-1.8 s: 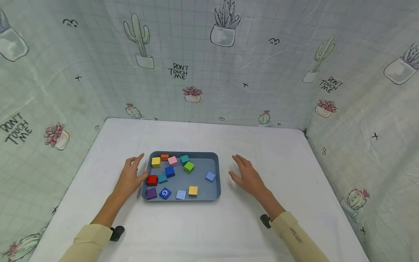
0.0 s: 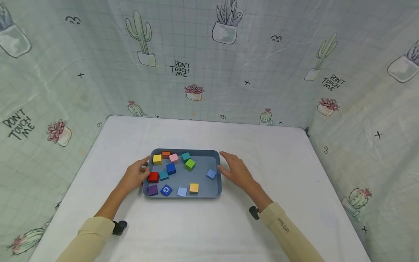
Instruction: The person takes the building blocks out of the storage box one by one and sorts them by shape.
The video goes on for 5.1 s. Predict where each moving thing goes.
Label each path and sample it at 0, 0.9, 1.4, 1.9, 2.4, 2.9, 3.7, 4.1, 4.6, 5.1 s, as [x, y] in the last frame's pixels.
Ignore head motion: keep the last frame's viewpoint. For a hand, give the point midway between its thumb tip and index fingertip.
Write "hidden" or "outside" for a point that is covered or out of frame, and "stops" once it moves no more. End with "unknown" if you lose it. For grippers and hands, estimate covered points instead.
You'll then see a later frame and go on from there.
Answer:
right hand: [218, 160] [214, 165] [211, 166] [204, 170] [200, 174] [197, 178] [192, 188] stops

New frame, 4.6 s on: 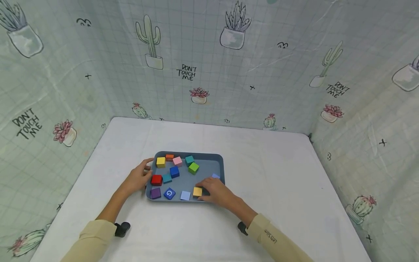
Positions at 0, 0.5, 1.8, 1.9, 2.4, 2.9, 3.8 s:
yellow-orange cube block: [197, 192] [198, 191] [201, 189] [202, 189] [208, 182] [215, 176] [225, 168]
right hand: [195, 194] [195, 193] [200, 191] [200, 190] [207, 184] [214, 178] [223, 169]

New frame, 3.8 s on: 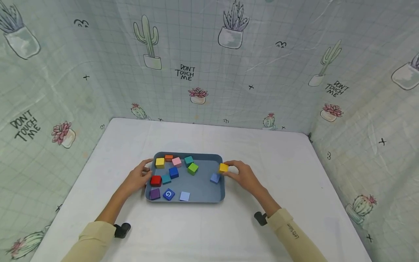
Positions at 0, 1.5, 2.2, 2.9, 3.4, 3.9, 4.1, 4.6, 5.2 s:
yellow-orange cube block: [224, 168] [231, 168] stops
right hand: [223, 169] [230, 168] [232, 167] [232, 166] [232, 166] [232, 163] [232, 161] [227, 159] [221, 160]

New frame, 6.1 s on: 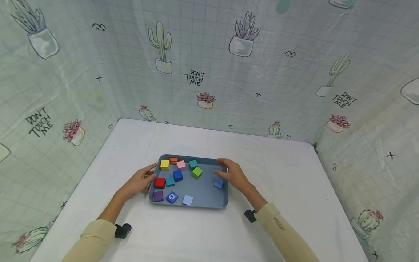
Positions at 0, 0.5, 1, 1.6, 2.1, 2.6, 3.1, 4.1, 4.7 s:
right hand: [214, 167] [210, 167] [208, 167] [204, 168] [200, 170] [196, 174] [198, 174] [198, 175] [202, 173]

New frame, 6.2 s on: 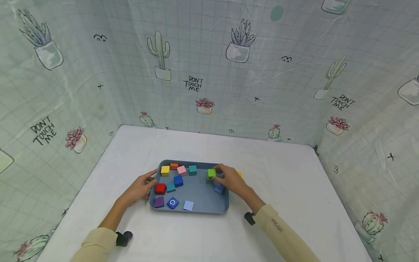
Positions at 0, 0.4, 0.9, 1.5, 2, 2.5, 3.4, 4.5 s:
lime green cube block: [211, 174] [215, 172] [223, 166] [231, 166] [236, 164] [239, 162] [247, 165] [248, 171]
right hand: [211, 175] [216, 172] [224, 168] [231, 166] [237, 165] [240, 164] [248, 166] [250, 171]

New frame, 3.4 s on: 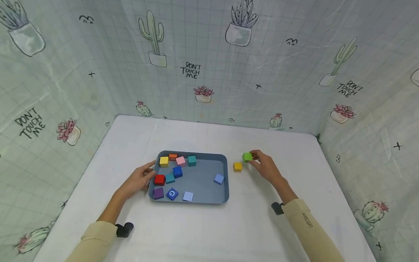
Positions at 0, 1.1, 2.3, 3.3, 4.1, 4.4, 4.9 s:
lime green cube block: [247, 157] [249, 163] [248, 166] stops
right hand: [248, 158] [251, 163] [249, 166] [242, 157] [226, 153] [223, 154] [216, 156]

